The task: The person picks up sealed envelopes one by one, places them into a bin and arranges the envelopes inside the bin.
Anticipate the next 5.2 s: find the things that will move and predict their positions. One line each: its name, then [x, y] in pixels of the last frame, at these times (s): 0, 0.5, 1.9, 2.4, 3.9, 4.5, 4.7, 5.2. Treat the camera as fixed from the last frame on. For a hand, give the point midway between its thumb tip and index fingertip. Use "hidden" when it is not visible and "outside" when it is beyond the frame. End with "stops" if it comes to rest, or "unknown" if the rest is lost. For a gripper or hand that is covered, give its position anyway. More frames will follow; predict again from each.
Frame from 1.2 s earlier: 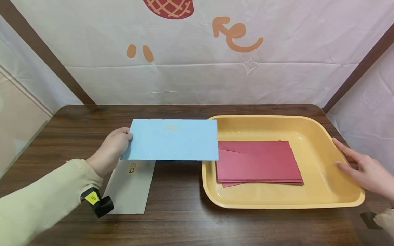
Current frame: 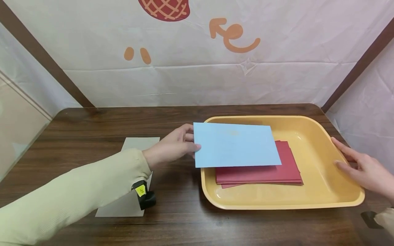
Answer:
light blue envelope: [235, 146] [256, 151] [257, 160] stops
gray envelope with gold sticker: [129, 176] [129, 176] [129, 176] [129, 176] [129, 174] [146, 177] [152, 177] [157, 174]
left hand: [192, 140] [212, 139] [212, 151] [213, 149] [127, 168] [139, 168] [143, 168] [145, 166]

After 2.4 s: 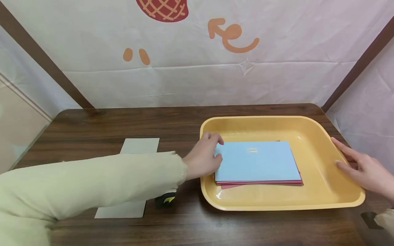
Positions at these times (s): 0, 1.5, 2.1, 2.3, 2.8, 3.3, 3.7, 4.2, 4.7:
gray envelope with gold sticker: [128, 176] [128, 176] [145, 178] [151, 178] [156, 175] [156, 177] [161, 170] [161, 165] [161, 164]
left hand: [212, 150] [127, 169] [139, 169] [142, 169] [144, 167] [138, 161] [139, 163] [138, 165] [134, 160]

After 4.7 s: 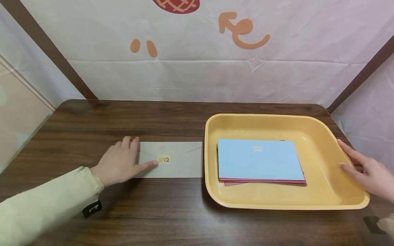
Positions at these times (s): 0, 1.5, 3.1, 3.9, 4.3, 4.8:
gray envelope with gold sticker: [166, 159] [164, 160] hidden [211, 141] [232, 147] [255, 149]
left hand: [138, 153] [129, 147] unknown

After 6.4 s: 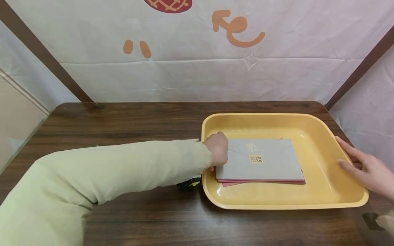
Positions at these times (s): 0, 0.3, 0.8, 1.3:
left hand: [213, 149] [211, 141] [180, 139] [162, 139]

